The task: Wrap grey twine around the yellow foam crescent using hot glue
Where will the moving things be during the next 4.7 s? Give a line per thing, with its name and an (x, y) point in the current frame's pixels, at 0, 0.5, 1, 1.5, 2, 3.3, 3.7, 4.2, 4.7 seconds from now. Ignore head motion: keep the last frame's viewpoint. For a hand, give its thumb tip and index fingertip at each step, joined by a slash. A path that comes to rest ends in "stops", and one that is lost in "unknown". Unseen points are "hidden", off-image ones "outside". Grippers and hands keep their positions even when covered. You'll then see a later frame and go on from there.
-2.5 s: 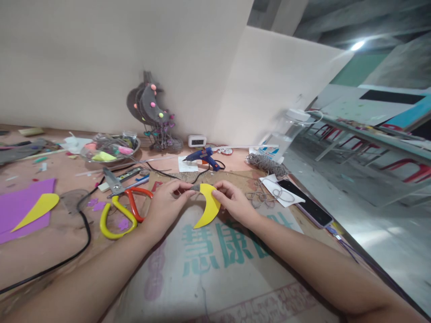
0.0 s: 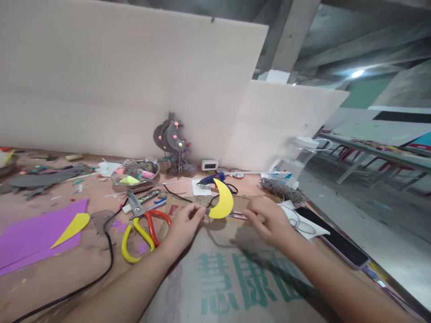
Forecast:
blue hot glue gun: (214, 179) (213, 179) (223, 172) (253, 206) (244, 226) (242, 225) stops
right hand: (243, 213)/(247, 221) (220, 189)/(217, 180) (220, 179)/(219, 180) (245, 214)/(246, 216) (237, 235)/(239, 233) (235, 231)/(233, 224) stops

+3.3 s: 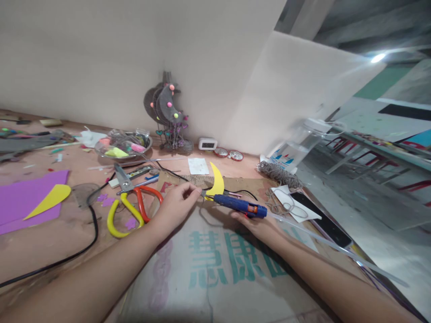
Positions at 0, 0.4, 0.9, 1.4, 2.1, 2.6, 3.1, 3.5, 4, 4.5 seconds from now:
yellow foam crescent: (218, 182) (219, 183) (220, 183) (219, 182) (222, 187) (223, 185) (218, 179) (215, 175) (223, 179) (221, 193)
blue hot glue gun: (240, 206) (241, 205) (241, 204) (241, 204) (258, 185) (219, 154) (211, 158) stops
right hand: (231, 212)/(229, 205) (232, 210)/(230, 207) (233, 209)/(232, 207) (232, 209)/(231, 205) (250, 190)/(245, 200) (218, 161)/(220, 161) unknown

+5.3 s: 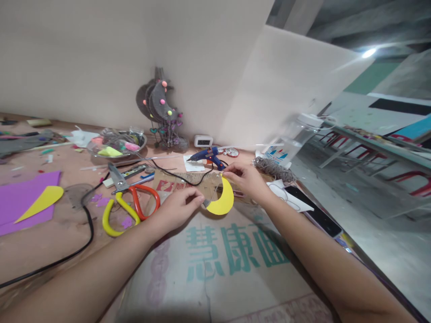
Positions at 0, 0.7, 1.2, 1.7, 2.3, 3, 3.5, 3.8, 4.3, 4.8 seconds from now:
yellow foam crescent: (225, 199) (227, 189) (228, 192) (221, 181) (222, 177) (224, 179) (228, 184) (214, 207) (211, 215) (210, 215)
grey twine strand: (206, 204) (204, 198) (205, 201) (201, 191) (204, 191) (207, 192) (208, 190) (204, 193) stops
left hand: (203, 198)/(201, 206) (202, 193)/(200, 201) (202, 195)/(200, 203) (198, 187)/(197, 195) (201, 188)/(203, 188) (197, 190)/(198, 189) unknown
right hand: (225, 173)/(224, 175) (218, 186)/(209, 178) (212, 193)/(213, 194) (223, 171)/(216, 171) (221, 191)/(220, 193) (225, 190)/(225, 193) (226, 196)/(226, 193) (225, 206)/(221, 202) (226, 195)/(221, 182) (217, 198)/(217, 204)

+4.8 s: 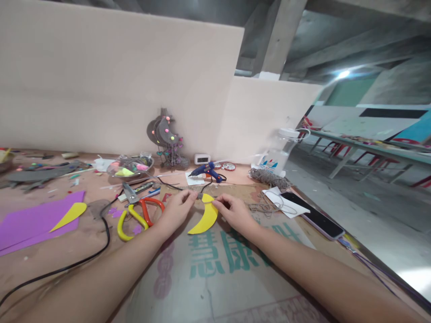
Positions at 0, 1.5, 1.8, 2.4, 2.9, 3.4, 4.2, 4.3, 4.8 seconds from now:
yellow foam crescent: (208, 217) (206, 208) (206, 208) (204, 214) (204, 217) (204, 215) (206, 216) (204, 217) (202, 218)
grey twine strand: (203, 198) (199, 207) (200, 208) (200, 210) (203, 211) (204, 210) (206, 212) stops
right hand: (213, 202)/(214, 207) (203, 251)/(201, 258) (202, 244)/(199, 245) (201, 253)/(217, 267) (213, 201)/(213, 208) (212, 204)/(214, 212) (213, 175)/(212, 169) (209, 176)/(209, 171) (207, 173)/(209, 173)

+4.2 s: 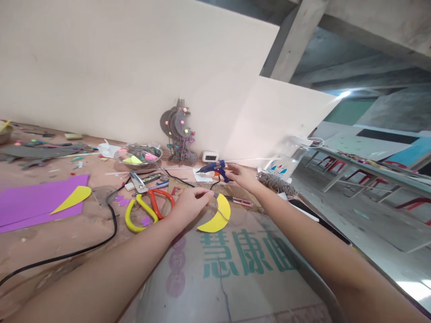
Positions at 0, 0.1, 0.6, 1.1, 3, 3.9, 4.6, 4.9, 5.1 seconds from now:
blue hot glue gun: (214, 168) (213, 167) (218, 164) (251, 190) (243, 206) stops
right hand: (225, 175)/(223, 168) (220, 175)/(219, 171) (219, 172)/(220, 172) (242, 198)/(239, 199) (235, 213)/(237, 211) (235, 213)/(237, 211) (237, 211)/(241, 212) stops

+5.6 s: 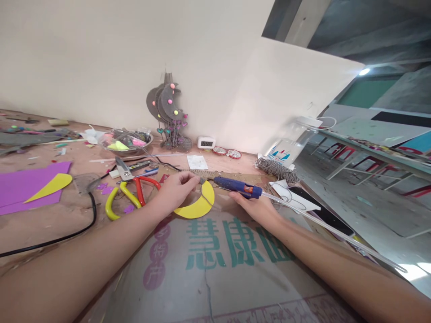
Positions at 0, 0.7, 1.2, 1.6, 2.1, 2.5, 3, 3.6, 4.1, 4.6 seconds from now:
yellow foam crescent: (203, 205) (204, 204) (204, 204) (204, 202) (203, 202) (206, 209) (206, 210) (207, 215) (207, 213) (209, 206)
blue hot glue gun: (238, 188) (225, 153) (213, 155) stops
grey twine strand: (205, 197) (205, 198) (206, 199) (205, 196) (205, 189) (206, 186) (206, 187) (209, 191) (208, 188) (208, 182)
left hand: (201, 178)/(197, 186) (200, 178)/(199, 186) (200, 179)/(199, 186) (200, 177)/(198, 184) (199, 176)/(196, 185) (202, 183)/(200, 190) (203, 184)/(201, 191) (205, 189)/(203, 196) (206, 185)/(203, 193) (204, 179)/(203, 185)
right hand: (230, 193)/(232, 194) (224, 160)/(226, 161) (215, 163)/(219, 162) (225, 175)/(230, 178) (215, 197)/(213, 196) (217, 185)/(212, 187) (222, 181)/(222, 184) (222, 181)/(221, 184) (227, 178)/(222, 171) (216, 189)/(218, 198)

